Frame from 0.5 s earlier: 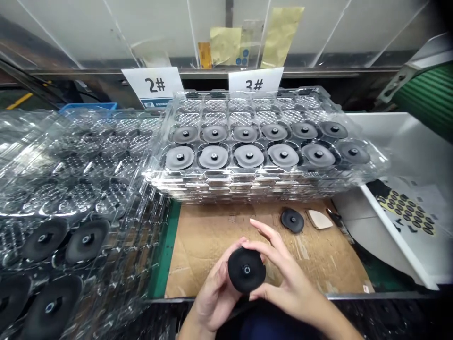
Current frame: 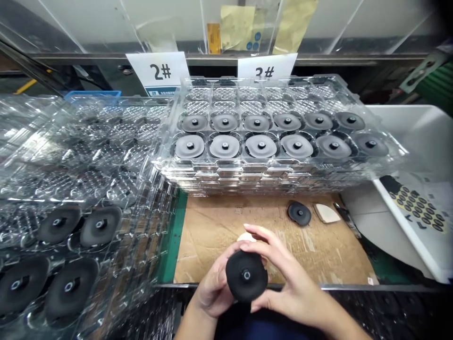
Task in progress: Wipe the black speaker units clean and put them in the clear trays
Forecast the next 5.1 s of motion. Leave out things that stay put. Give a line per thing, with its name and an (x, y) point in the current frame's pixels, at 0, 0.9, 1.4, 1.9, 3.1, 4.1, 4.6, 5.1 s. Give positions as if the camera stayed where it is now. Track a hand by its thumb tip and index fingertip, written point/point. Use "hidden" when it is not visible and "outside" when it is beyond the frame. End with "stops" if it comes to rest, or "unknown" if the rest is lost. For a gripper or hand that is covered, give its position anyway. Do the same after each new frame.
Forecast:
black speaker unit: (246, 275) (218, 253) (241, 260) (260, 268) (236, 240) (243, 257) (235, 255) (243, 252)
white wedge sponge: (246, 238) (241, 254) (251, 269) (272, 287) (267, 244) (275, 254) (264, 236) (283, 246)
left hand: (227, 281)/(247, 244) (200, 256)/(205, 234) (243, 267)/(238, 235) (265, 288)/(249, 234) (229, 251)/(227, 223) (244, 272)/(227, 232) (231, 274)/(217, 232) (237, 266)/(231, 229)
right hand: (251, 313)/(244, 252) (248, 252)/(238, 247) (250, 277)/(232, 269) (280, 289)/(259, 279) (265, 249)/(263, 238) (274, 278)/(258, 266) (270, 249)/(260, 235) (276, 244)/(271, 237)

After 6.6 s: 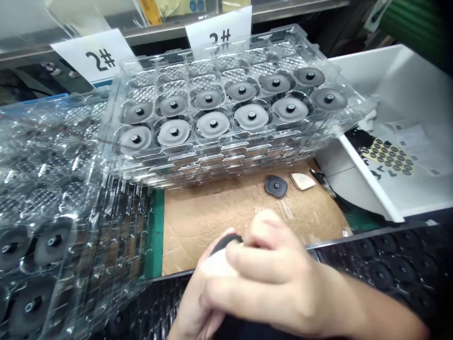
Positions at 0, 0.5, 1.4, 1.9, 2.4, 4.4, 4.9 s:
black speaker unit: hidden (233, 266) hidden hidden (202, 244) (210, 264) (210, 265)
white wedge sponge: (219, 265) (241, 215) (193, 288) (211, 227) (195, 223) (242, 238) (216, 242)
right hand: (240, 277)/(222, 285) (247, 216)/(232, 214) (219, 284)/(202, 282) (219, 234)/(198, 235) (213, 228)/(195, 223) (247, 231)/(236, 230) (228, 247)/(206, 252)

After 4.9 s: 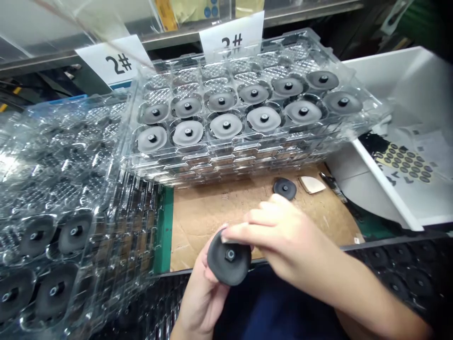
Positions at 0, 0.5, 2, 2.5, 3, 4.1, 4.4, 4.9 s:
black speaker unit: (220, 261) (219, 263) (247, 279) (246, 287) (249, 277) (228, 266) (235, 264) (222, 272)
white wedge sponge: (227, 239) hidden hidden (254, 239) hidden (245, 303) (261, 286) (246, 226)
right hand: (240, 244)/(217, 248) (231, 255)/(209, 248) (240, 258)/(222, 267) (259, 232)/(248, 231) (266, 263)/(240, 266) (240, 295)/(220, 303) (264, 283)/(246, 289) (253, 222)/(242, 216)

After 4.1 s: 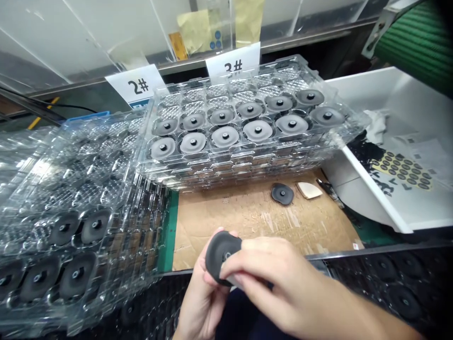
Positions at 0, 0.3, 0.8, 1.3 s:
black speaker unit: (224, 258) (231, 257) (218, 260) (237, 250)
white wedge sponge: (234, 280) (250, 270) (245, 227) (243, 224)
left hand: (220, 257)/(220, 231) (216, 257)/(226, 233) (197, 264)/(218, 236) (244, 269)/(206, 228)
right hand: (231, 276)/(214, 281) (254, 268)/(237, 273) (252, 224)/(241, 219) (255, 234)/(245, 230)

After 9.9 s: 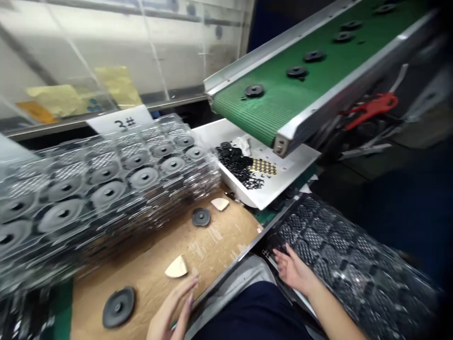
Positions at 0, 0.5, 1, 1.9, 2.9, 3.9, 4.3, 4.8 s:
black speaker unit: (119, 307) (105, 310) (113, 297) (103, 311) hidden (76, 324) (64, 333) (54, 333)
white wedge sponge: (177, 267) (177, 267) (177, 267) (102, 304) outside (161, 298) outside (48, 334)
left hand: (182, 302)/(184, 281) (131, 302)/(92, 300) (118, 324)/(129, 282) (120, 302)/(127, 278) (126, 306)/(149, 287) outside/(87, 308) (87, 332)/(97, 298) outside/(81, 307)
right hand: (277, 249)/(272, 254) (172, 302)/(171, 316) (143, 277)/(152, 303) (116, 283)/(101, 283) (84, 334)/outside (155, 296)/(151, 298) outside outside

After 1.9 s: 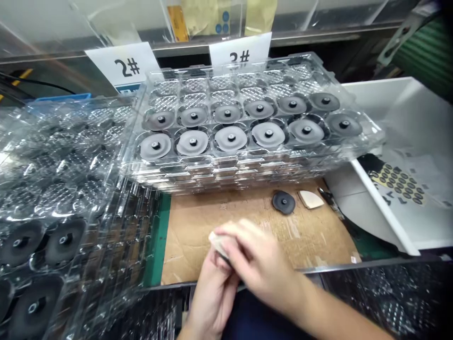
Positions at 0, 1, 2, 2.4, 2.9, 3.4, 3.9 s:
black speaker unit: (225, 256) hidden (205, 252) (210, 264) (216, 269) (225, 277) (221, 270)
white wedge sponge: (218, 244) (228, 303) (235, 253) (223, 289) (199, 256) (240, 285) (226, 286)
left hand: (226, 248)/(224, 225) (251, 271)/(265, 262) (195, 256)/(196, 230) (212, 264)/(210, 232) (217, 278)/(213, 242) (219, 287)/(211, 236) (217, 268)/(206, 236)
right hand: (242, 240)/(227, 230) (261, 310)/(235, 315) (237, 252)/(231, 249) (217, 282)/(197, 278) (217, 280)/(197, 262) (254, 292)/(236, 285) (250, 291)/(232, 279)

